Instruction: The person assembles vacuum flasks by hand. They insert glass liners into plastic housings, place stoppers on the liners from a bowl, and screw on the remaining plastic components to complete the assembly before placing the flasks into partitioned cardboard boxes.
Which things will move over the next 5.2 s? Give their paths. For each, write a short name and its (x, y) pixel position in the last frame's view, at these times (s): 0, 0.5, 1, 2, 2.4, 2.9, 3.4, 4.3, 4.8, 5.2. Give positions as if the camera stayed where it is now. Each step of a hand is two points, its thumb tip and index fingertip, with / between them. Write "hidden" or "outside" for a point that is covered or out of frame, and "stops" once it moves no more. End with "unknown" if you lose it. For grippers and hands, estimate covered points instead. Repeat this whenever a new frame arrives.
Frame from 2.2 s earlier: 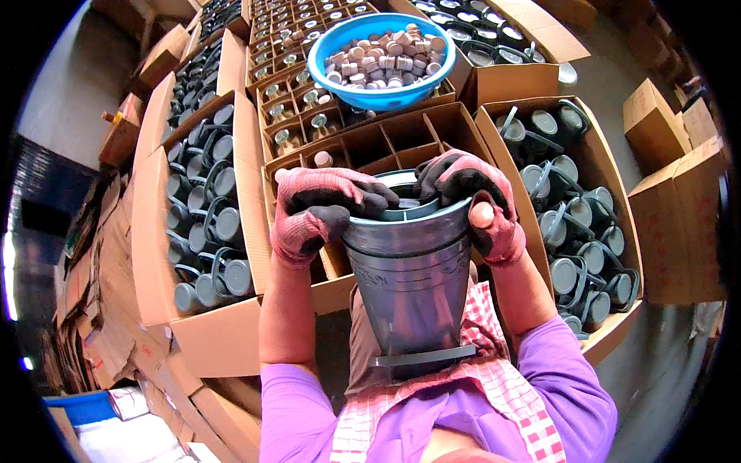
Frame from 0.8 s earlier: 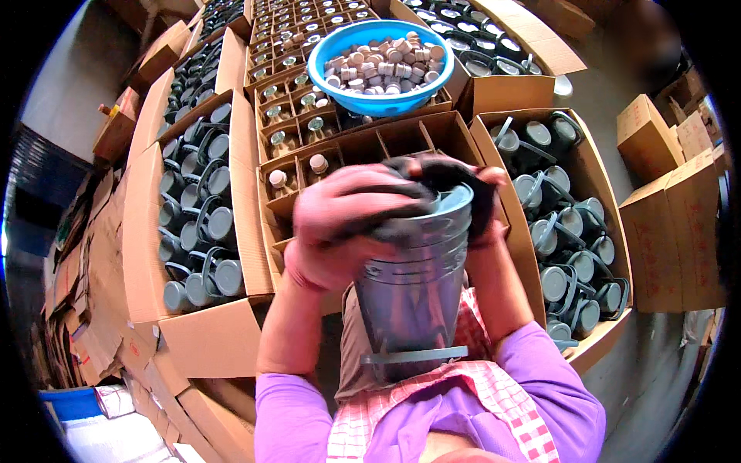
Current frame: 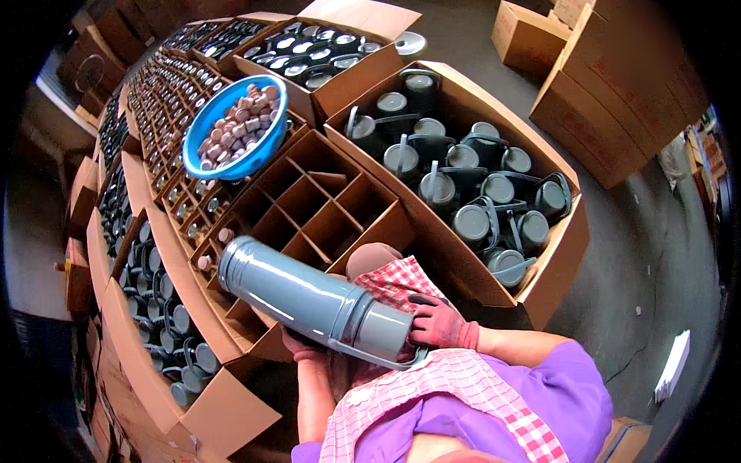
grey-green plastic flask: (307, 301) (477, 87) (453, 111) stops
round grey flask base cap: (230, 262) (430, 40) hidden hidden hidden hidden hidden hidden hidden hidden
grey-green plastic flask: (391, 109) (391, 109) (391, 109) (400, 79) (295, 212) (312, 302) (209, 325) (216, 322) stops
round grey flask base cap: hidden hidden hidden (372, 108) (224, 148) (239, 249) (174, 263) (186, 278) (193, 281) (170, 299)
silvered glass liner with stopper: (226, 236) (226, 236) (226, 236) (226, 236) (226, 236) (226, 236) (226, 236) (226, 236) (197, 239) (166, 242)
left hand: (276, 313)/(291, 295) (369, 210)/(374, 199) (373, 234)/(377, 222) (358, 227)/(369, 217) (267, 217)/(290, 196) (299, 289)/(308, 284) (157, 313)/(159, 273) (195, 291)/(175, 271) (175, 298)/(177, 289) (174, 284)/(179, 254)
right hand: (420, 342)/(415, 333) (526, 133)/(537, 132) (467, 104)/(472, 95) (423, 48)/(435, 41) (422, 314)/(399, 290) (240, 253)/(246, 228) (178, 236)/(182, 237) (210, 259)/(205, 266) (241, 243)/(227, 233) (187, 270)/(144, 281)

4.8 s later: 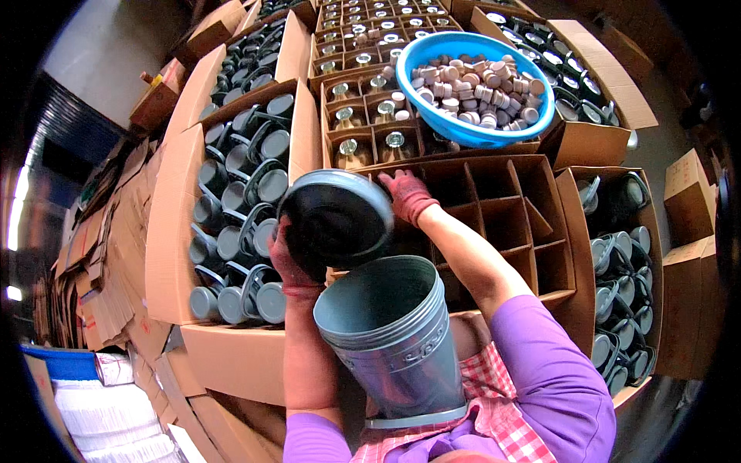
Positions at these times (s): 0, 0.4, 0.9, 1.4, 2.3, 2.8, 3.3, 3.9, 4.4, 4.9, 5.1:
grey-green plastic flask: (396, 341) (396, 341) (456, 373) (465, 375) (476, 396) (463, 372) (459, 382) (470, 390) (534, 377) (530, 382) (490, 407)
round grey flask base cap: (337, 218) (302, 231) (295, 292) (368, 211) (463, 304) (473, 288) (460, 307) (476, 324) (585, 318) (582, 322) (549, 393)
silvered glass liner with stopper: (389, 180) (370, 164) (455, 230) (467, 309) hidden hidden hidden hidden hidden hidden hidden
left hand: (298, 223)/(305, 211) (325, 219)/(358, 183) (298, 248)/(323, 205) (325, 293)/(291, 231) (477, 380)/(489, 318) (452, 358)/(439, 301) (401, 346)/(415, 300) (381, 287)/(433, 276) (492, 322)/(505, 319) (487, 334)/(502, 326) (484, 320)/(509, 320)
right hand: (394, 199)/(384, 176) (395, 241)/(323, 220) (524, 174)/(468, 136) (500, 236)/(468, 212) (555, 325)/(487, 278) (544, 246)/(457, 245) (555, 295)/(482, 241) (546, 407)/(504, 338) (594, 319)/(593, 297) (587, 325)/(587, 292) (562, 397)/(548, 377)

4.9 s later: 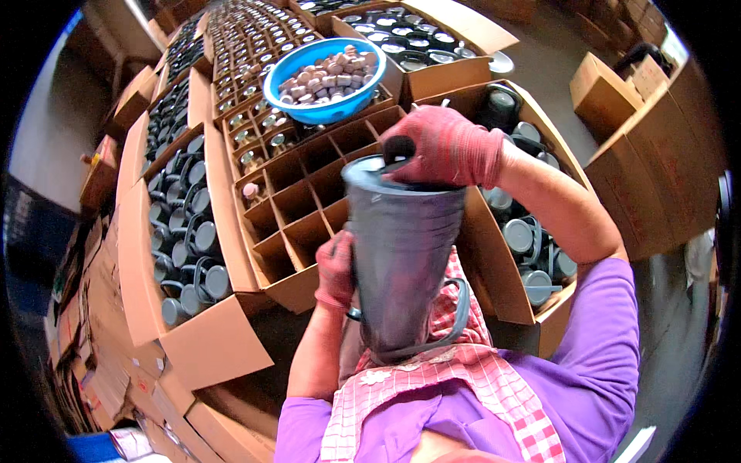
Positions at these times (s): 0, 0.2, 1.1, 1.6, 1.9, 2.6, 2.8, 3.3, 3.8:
grey-green plastic flask: (402, 257) (365, 284) (376, 220) (504, 109) (477, 109) (465, 113) stops
round grey flask base cap: (394, 178) (350, 218) (290, 154) (466, 97) hidden hidden hidden hidden hidden
grey-green plastic flask: (499, 106) (499, 106) (499, 106) (499, 106) (499, 106) (500, 106) (502, 103) (424, 131) (305, 208)
round grey flask base cap: hidden hidden hidden hidden hidden hidden hidden (345, 117) (230, 210)
left hand: (347, 234)/(367, 229) (343, 227)/(371, 223) (314, 223)/(334, 210) (412, 233)/(413, 221) (412, 237)/(410, 221) (410, 240)/(408, 228) (408, 236)/(407, 226) (372, 159)/(405, 151) (305, 219)/(325, 189)
right hand: (394, 176)/(385, 156) (371, 220)/(337, 204) (473, 283)/(485, 270) (536, 118)/(550, 110) (480, 113)/(485, 104) (489, 121)/(500, 115) (504, 96)/(516, 92) (490, 208)/(500, 186) (407, 262)/(400, 269)

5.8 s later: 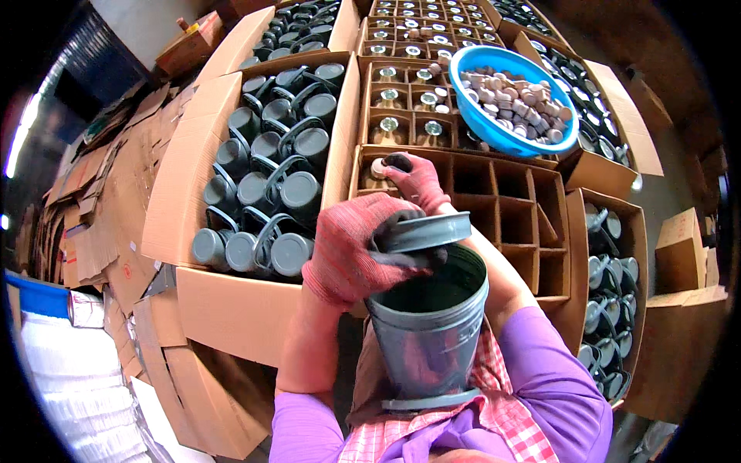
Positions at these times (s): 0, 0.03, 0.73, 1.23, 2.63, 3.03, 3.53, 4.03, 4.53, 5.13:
grey-green plastic flask: (428, 330) (428, 330) (428, 330) (454, 343) (487, 379) (488, 380) (506, 367) (513, 363) (511, 361) (514, 417)
round grey flask base cap: (421, 233) (418, 229) (305, 198) (284, 266) (506, 298) (495, 284) (505, 263) (514, 265) (504, 273) (530, 366)
silvered glass liner with stopper: (377, 172) (378, 173) (366, 158) (466, 208) hidden hidden hidden hidden hidden hidden
left hand: (428, 266)/(411, 213) (427, 263)/(409, 212) (325, 202)/(348, 179) (324, 213)/(362, 184) (464, 368)/(482, 312) (465, 337)/(489, 275) (505, 327)/(492, 261) (501, 318)/(502, 267) (500, 318)/(486, 269) (439, 250)/(479, 254)
right hand: (382, 171)/(384, 162) (377, 170)/(383, 160) (393, 191)/(348, 149) (543, 152)/(505, 118) (519, 364)/(534, 286) (495, 335)/(508, 265) (557, 233)/(512, 214) (567, 239)/(506, 193) (581, 233)/(509, 202) (569, 389)/(550, 363)

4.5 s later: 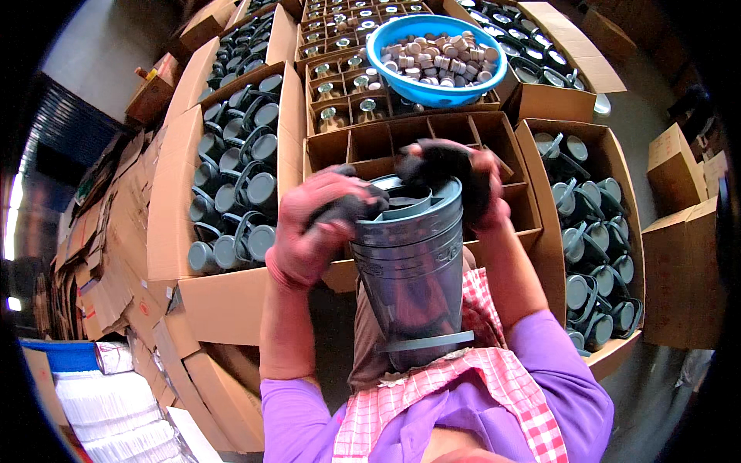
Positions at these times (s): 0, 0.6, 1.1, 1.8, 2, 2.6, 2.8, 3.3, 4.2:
grey-green plastic flask: (412, 275) (427, 332) (461, 365) (438, 294) (426, 296) (633, 184) (631, 177) (601, 162) (609, 169)
round grey flask base cap: (406, 201) (419, 272) (455, 314) (375, 191) (330, 204) (615, 121) (611, 148) hidden hidden
left hand: (386, 234)/(383, 200) (360, 200)/(400, 196) (440, 245)/(460, 258) (355, 276)/(362, 257) (354, 274)/(371, 252) (440, 226)/(446, 215) (393, 230)/(401, 223) (383, 237)/(389, 230) (400, 227)/(402, 217)
right hand: (490, 148)/(414, 143) (485, 299)/(450, 270) (482, 316)/(484, 274) (478, 328)/(479, 282) (487, 352)/(490, 338) (657, 248)/(662, 254) (651, 191)/(661, 191) (590, 181)/(596, 175) (533, 335)/(550, 327)

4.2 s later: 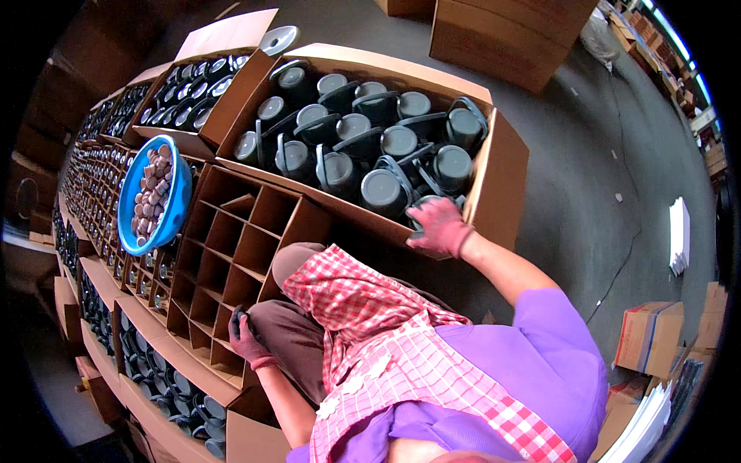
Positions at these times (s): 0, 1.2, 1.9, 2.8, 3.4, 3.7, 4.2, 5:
partitioned cardboard box: (237, 260) (239, 269) (243, 268) (125, 367) (176, 449) (173, 423) (164, 429) (189, 443)
left hand: (241, 317)/(238, 309) (267, 365)/(252, 357) (259, 353)/(252, 345) unknown
right hand: (408, 243)/(414, 219) (436, 232)/(441, 216) (315, 228)/(307, 224) (72, 161)/(53, 149) (158, 369)/(140, 357) (172, 387)/(171, 376) (128, 348)/(134, 364) outside

